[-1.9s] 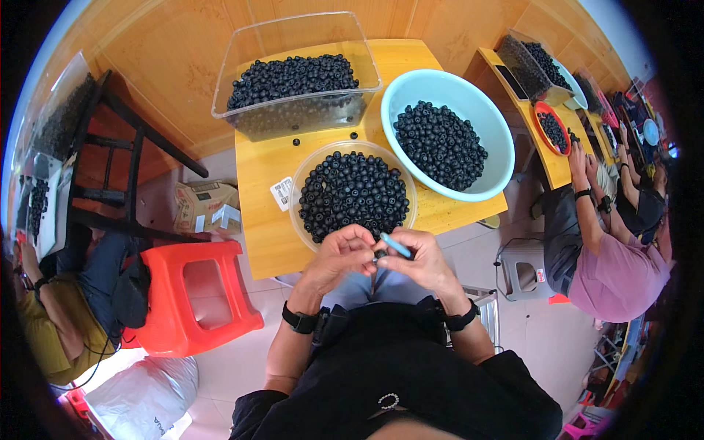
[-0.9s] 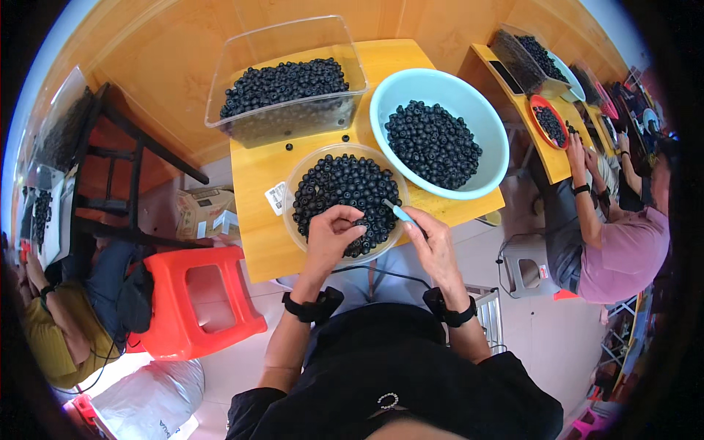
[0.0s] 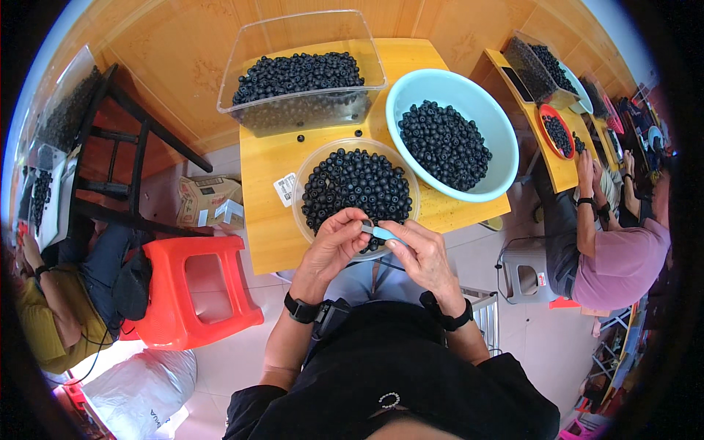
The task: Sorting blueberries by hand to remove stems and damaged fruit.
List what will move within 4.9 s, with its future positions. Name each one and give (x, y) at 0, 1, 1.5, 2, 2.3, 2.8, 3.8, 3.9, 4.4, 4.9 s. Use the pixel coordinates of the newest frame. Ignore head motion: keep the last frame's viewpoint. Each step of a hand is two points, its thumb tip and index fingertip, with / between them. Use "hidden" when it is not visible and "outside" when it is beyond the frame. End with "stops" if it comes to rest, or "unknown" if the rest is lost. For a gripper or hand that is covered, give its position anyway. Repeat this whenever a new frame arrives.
small knife with light blue handle: (383, 233) (388, 200) (385, 231) (398, 229) (498, 161) (436, 213) (388, 234) stops
dark round berry: (366, 224) (377, 248) (373, 238) (380, 240) hidden hidden hidden hidden hidden hidden
left hand: (357, 224)/(361, 215) (369, 244)/(370, 240) (366, 235)/(364, 226) (370, 240)/(368, 227) (339, 210)/(337, 202) (357, 214)/(356, 204) (361, 221)/(367, 211) (361, 220)/(366, 210) (360, 224)/(365, 216) (360, 224)/(363, 217)
right hand: (391, 241)/(387, 223) (397, 210)/(393, 199) (371, 245)/(369, 229) (382, 248)/(383, 236) (480, 164)/(491, 148) (432, 217)/(433, 207) (391, 241)/(391, 229) stops

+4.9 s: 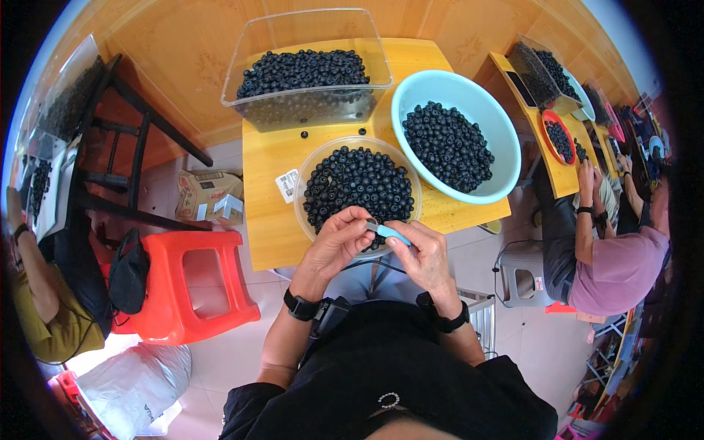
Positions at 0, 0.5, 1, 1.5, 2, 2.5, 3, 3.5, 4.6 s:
small knife with light blue handle: (388, 232) (402, 205) (391, 235) (389, 235) (394, 234) (452, 144) (459, 201) (417, 219) (382, 230)
dark round berry: (372, 223) (374, 239) (372, 225) (372, 225) (380, 239) hidden hidden hidden hidden
dark round berry: hidden hidden hidden hidden hidden hidden hidden (349, 206) (365, 218)
left hand: (361, 222)/(365, 216) (366, 238)/(368, 231) (362, 225)/(364, 216) (362, 225)/(365, 216) (371, 239)/(373, 229) (323, 199)/(323, 188) (327, 199)/(328, 189) (343, 200)/(348, 197) (354, 218)/(361, 208)
right hand: (390, 239)/(391, 226) (407, 212)/(407, 206) (391, 240)/(389, 228) (389, 242)/(388, 228) (385, 245)/(384, 224) (447, 153)/(454, 130) (451, 204)/(453, 193) (409, 223)/(409, 213) (384, 236)/(385, 226)

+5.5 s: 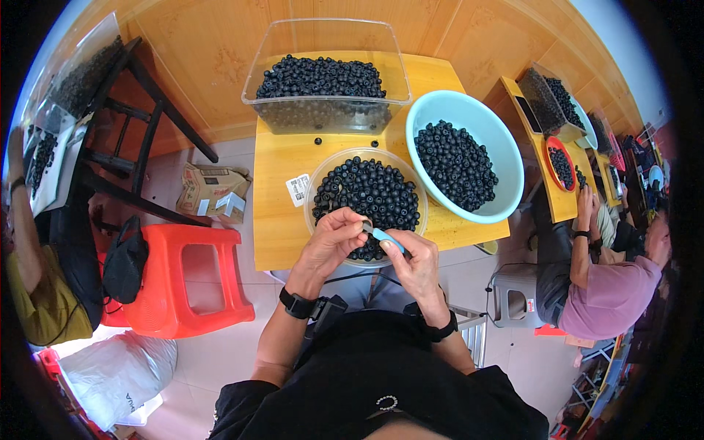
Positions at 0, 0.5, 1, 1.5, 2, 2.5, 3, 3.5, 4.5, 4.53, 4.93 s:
small knife with light blue handle: (383, 236) (403, 227) (387, 247) (388, 248) (408, 228) (402, 247) (463, 188) (398, 230) (381, 238) (381, 238) (380, 227)
dark round berry: (366, 225) (374, 238) (372, 237) (372, 238) (368, 250) (385, 250) hidden hidden hidden hidden hidden
dark round berry: hidden hidden hidden hidden hidden hidden hidden (357, 223) (364, 230) (364, 230) (367, 243)
left hand: (358, 223)/(358, 219) (364, 238)/(369, 231) (362, 235)/(367, 227) (360, 236)/(366, 228) (361, 248)/(363, 240) (373, 249)/(371, 238) (321, 208)/(328, 198) (356, 230)/(358, 215) (357, 231)/(359, 222) (356, 230)/(359, 222) (360, 239)/(361, 232)
right hand: (385, 242)/(386, 235) (406, 234)/(404, 230) (389, 253)/(390, 244) (390, 254)/(391, 244) (410, 235)/(412, 229) (389, 261)/(388, 244) (453, 193)/(460, 173) (403, 239)/(400, 224) (385, 246)/(382, 232) (385, 246)/(382, 232) (391, 233)/(388, 222)

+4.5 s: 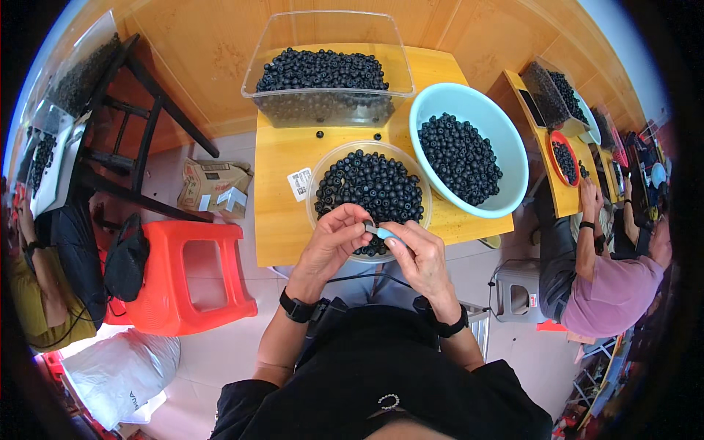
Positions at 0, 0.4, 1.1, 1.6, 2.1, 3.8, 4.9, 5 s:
small knife with light blue handle: (385, 233) (384, 221) (389, 236) (409, 235) (463, 169) (400, 231) (384, 230) (384, 231)
dark round berry: (367, 224) (371, 238) (374, 228) (383, 246) hidden hidden hidden hidden
left hand: (360, 225)/(362, 217) (364, 234)/(364, 227) (365, 228)/(366, 221) (376, 246)/(375, 235) (342, 211)/(343, 201) (359, 218)/(364, 205) (359, 221)/(361, 214) (358, 220)/(361, 214)
right hand: (389, 241)/(386, 227) (395, 228)/(392, 216) (393, 244)/(390, 229) (403, 241)/(402, 226) (452, 182)/(457, 159) (397, 236)/(396, 225) (385, 238)/(385, 224) (385, 237)/(385, 223)

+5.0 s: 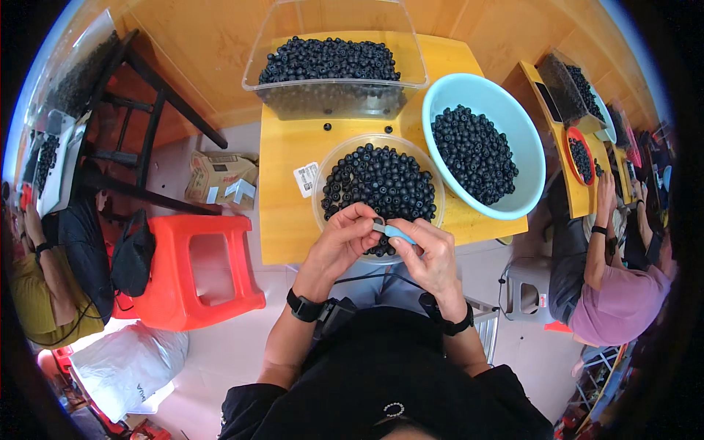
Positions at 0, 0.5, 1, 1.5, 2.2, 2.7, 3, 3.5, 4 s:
small knife with light blue handle: (394, 232) (406, 232) (405, 248) (514, 178) (426, 231) (394, 233) (395, 230) (406, 206) (410, 241)
dark round berry: (378, 222) (384, 236) (388, 254) hidden hidden hidden hidden hidden hidden
dark round berry: hidden hidden hidden hidden (363, 204) (376, 219) (378, 220) (383, 238) (391, 260)
left hand: (367, 220)/(370, 213) (375, 236)/(375, 226) (379, 253)/(379, 236) (343, 180)/(345, 167) (356, 205)/(360, 193) (364, 219)/(371, 207) (367, 221)/(371, 210) (373, 239)/(375, 230) (385, 259)/(384, 243)
right hand: (395, 238)/(395, 223) (390, 242)/(392, 223) (388, 263)/(386, 250) (498, 177)/(515, 152) (418, 236)/(420, 221) (393, 240)/(393, 224) (395, 238)/(395, 222) (407, 216)/(407, 206) (394, 257)/(393, 251)

